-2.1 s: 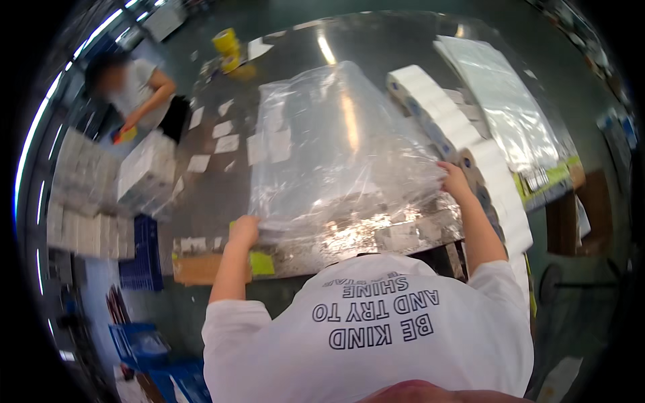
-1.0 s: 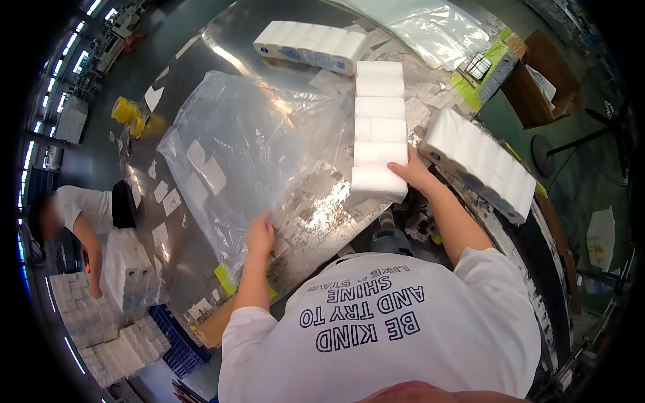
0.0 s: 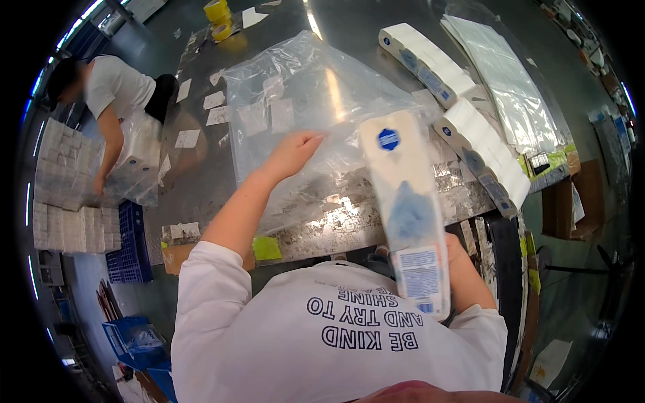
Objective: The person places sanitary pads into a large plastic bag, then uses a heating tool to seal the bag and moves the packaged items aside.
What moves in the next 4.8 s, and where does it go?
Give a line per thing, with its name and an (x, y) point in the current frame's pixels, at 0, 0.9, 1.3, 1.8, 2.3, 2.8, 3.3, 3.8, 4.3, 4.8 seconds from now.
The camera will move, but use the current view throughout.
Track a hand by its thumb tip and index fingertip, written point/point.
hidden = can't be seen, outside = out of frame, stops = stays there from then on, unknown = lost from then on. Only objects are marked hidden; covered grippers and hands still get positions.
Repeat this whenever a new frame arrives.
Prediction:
large clear plastic bag: (307, 126) (337, 127) (342, 119) (339, 116) (332, 120) (326, 111) (340, 106) (348, 101) (355, 90) (353, 112)
white and blue tissue roll pack: (405, 214) (294, 51) stops
white and blue tissue roll pack: (484, 156) (484, 156) (476, 157) (454, 171) (456, 220) (371, 196) (311, 64) stops
white and blue tissue roll pack: (425, 64) (425, 64) (425, 64) (425, 64) (425, 64) (425, 64) (425, 64) (425, 64) (437, 85) (451, 211)
left hand: (319, 140)/(327, 135) (375, 209)/(387, 201) (350, 177)/(362, 170) (334, 159)/(345, 154) (330, 164)/(342, 153) (380, 218)/(402, 200) (401, 206)/(415, 198) (373, 183)/(382, 181) (328, 167)/(346, 158) (344, 162)/(361, 160)
right hand: (431, 217)/(415, 209) (387, 208)/(379, 202) (501, 170)/(512, 168) (459, 192)/(476, 162) (480, 238)/(462, 223) (403, 184)/(376, 180) (355, 191)/(339, 187) (475, 101)/(478, 97) (440, 141)/(441, 143) (450, 242)/(449, 231)

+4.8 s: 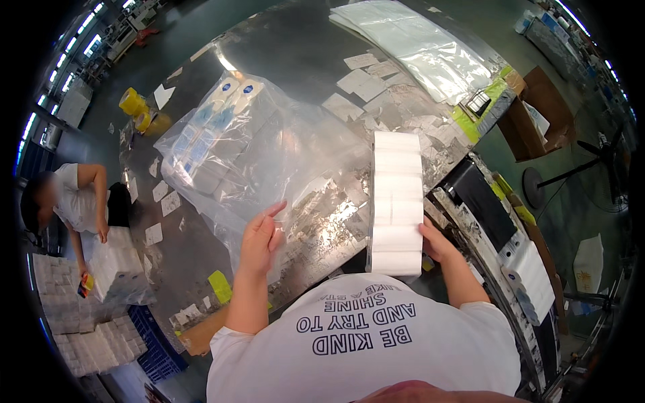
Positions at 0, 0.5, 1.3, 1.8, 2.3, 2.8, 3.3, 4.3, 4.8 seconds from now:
large clear plastic bag: (257, 166) (247, 167) (251, 170) (255, 160) (252, 169) (242, 171) (231, 175) (257, 165) (264, 169)
white and blue tissue roll pack: (396, 205) (418, 204) (231, 138) stops
white and blue tissue roll pack: (528, 280) (528, 280) (528, 280) (428, 138) (403, 204) (408, 217) (342, 195) (245, 163) (245, 163)
left hand: (268, 215)/(285, 204) (264, 185)/(280, 172) (326, 222)/(331, 207) (307, 212)/(317, 202) (299, 214)/(309, 205) (286, 200)/(297, 189) (309, 218)/(317, 202) (334, 230)/(341, 220) (302, 211)/(308, 213)
right hand: (416, 226)/(413, 215) (443, 212)/(423, 213) (279, 209)/(266, 198) (452, 144)/(462, 137) (407, 220)/(402, 206) (434, 223)/(416, 227) (366, 204)/(350, 211) (398, 163)/(404, 149) (374, 201)/(373, 204)

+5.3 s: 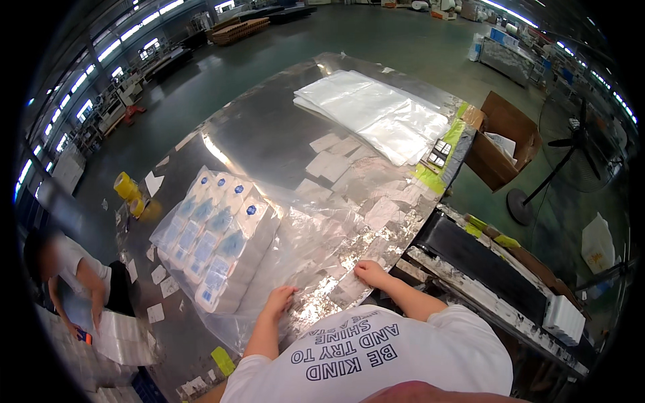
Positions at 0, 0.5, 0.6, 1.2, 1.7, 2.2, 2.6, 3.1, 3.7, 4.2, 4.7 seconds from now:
large clear plastic bag: (252, 254) (252, 253) (251, 254) (252, 253) (252, 253) (246, 254) (249, 254) (248, 255) (236, 254) (232, 253) (237, 265)
white and blue tissue roll pack: (564, 320) (564, 320) (564, 320) (564, 320) (564, 320) (434, 215) (399, 207) (368, 248) (326, 250) (319, 244) (318, 241)
slim metal hand tool: hidden hidden hidden hidden hidden hidden hidden hidden hidden (421, 174) (426, 187)
left hand: (292, 288)/(298, 291) (293, 289)/(299, 291) (293, 289)/(299, 291) (293, 288)/(299, 291) (293, 288)/(299, 291) (291, 289)/(295, 293) (290, 289)/(295, 292) (300, 292)/(303, 292) (304, 301)/(298, 301) (302, 295)/(299, 297) (302, 293)/(305, 297)
right hand: (356, 271)/(356, 275) (356, 270)/(358, 276) (356, 270)/(358, 276) (355, 269)/(358, 276) (356, 270)/(358, 275) (469, 204)/(474, 204) (414, 207)/(424, 205) (379, 270)/(385, 254) (368, 255)/(366, 246) (425, 172)/(424, 166) (426, 200)/(422, 196)

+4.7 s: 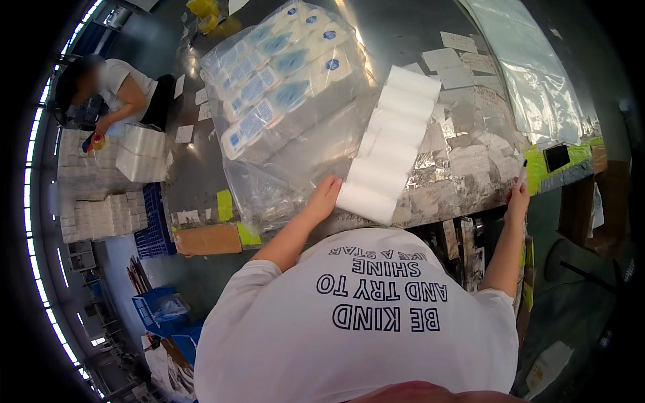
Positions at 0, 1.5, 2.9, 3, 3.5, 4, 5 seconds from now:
large clear plastic bag: (287, 116) (293, 130) (291, 130) (290, 130) (291, 130) (290, 130) (289, 111)
slim metal hand tool: (523, 173) (370, 202) (369, 201) (368, 201) (368, 202) (382, 193) hidden
left hand: (338, 181)/(339, 185) (350, 194)/(352, 186) (350, 191)/(352, 186) (350, 192)/(353, 186) (350, 191)/(352, 186) (350, 192)/(352, 186) (345, 177)/(346, 179)
right hand: (514, 184)/(514, 176) (380, 215)/(384, 218) (378, 215)/(383, 219) (378, 215)/(383, 219) (376, 214)/(378, 221) (390, 208)/(387, 213) (424, 171)/(418, 169)

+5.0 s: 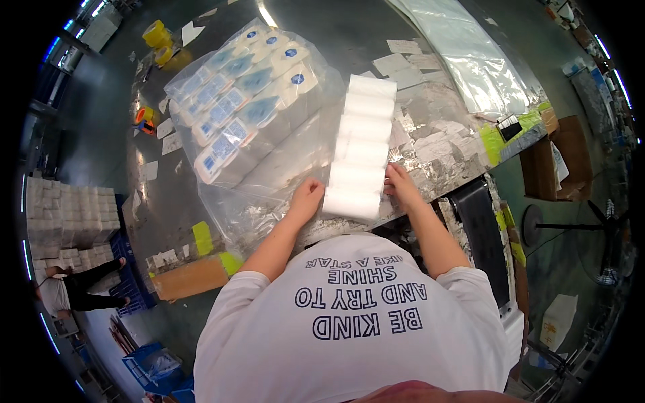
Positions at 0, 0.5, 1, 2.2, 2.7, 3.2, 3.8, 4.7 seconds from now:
large clear plastic bag: (257, 131) (258, 141) (230, 146) (262, 136) (262, 116) (267, 128) (235, 124) (240, 136)
white and blue tissue roll pack: (361, 146) (370, 170) (395, 212) (302, 145) stops
white and blue tissue roll pack: (513, 332) (513, 332) (513, 332) (513, 332) (445, 131) (417, 191) (373, 221) (189, 91)
left hand: (321, 187)/(321, 189) (330, 197)/(332, 200) (244, 151)/(247, 155) (297, 204)/(299, 202) (299, 165)/(300, 166) (303, 207)/(304, 197) (228, 128)/(241, 124) (338, 212)/(351, 206)
right hand: (393, 166)/(386, 167) (388, 184)/(384, 180) (412, 213)/(388, 214) (340, 179)/(335, 173) (455, 165)/(459, 166) (417, 224)/(417, 212) (410, 190)/(394, 184) (223, 129)/(218, 118)

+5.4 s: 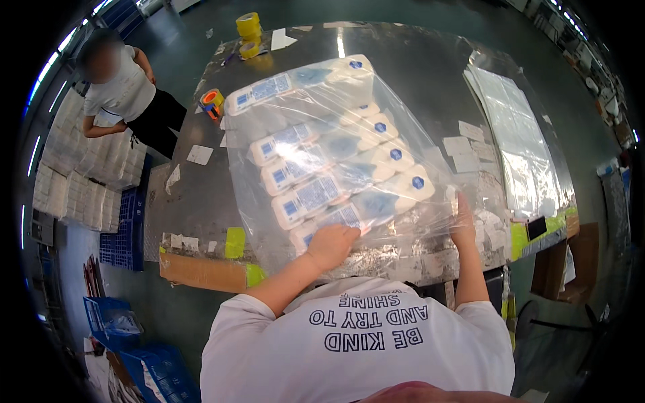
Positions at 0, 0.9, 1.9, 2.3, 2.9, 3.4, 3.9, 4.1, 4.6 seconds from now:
left hand: (349, 243)/(354, 236) (351, 211)/(344, 207) stops
right hand: (452, 215)/(458, 194) (409, 271)/(416, 256) (410, 272)/(416, 257) unknown

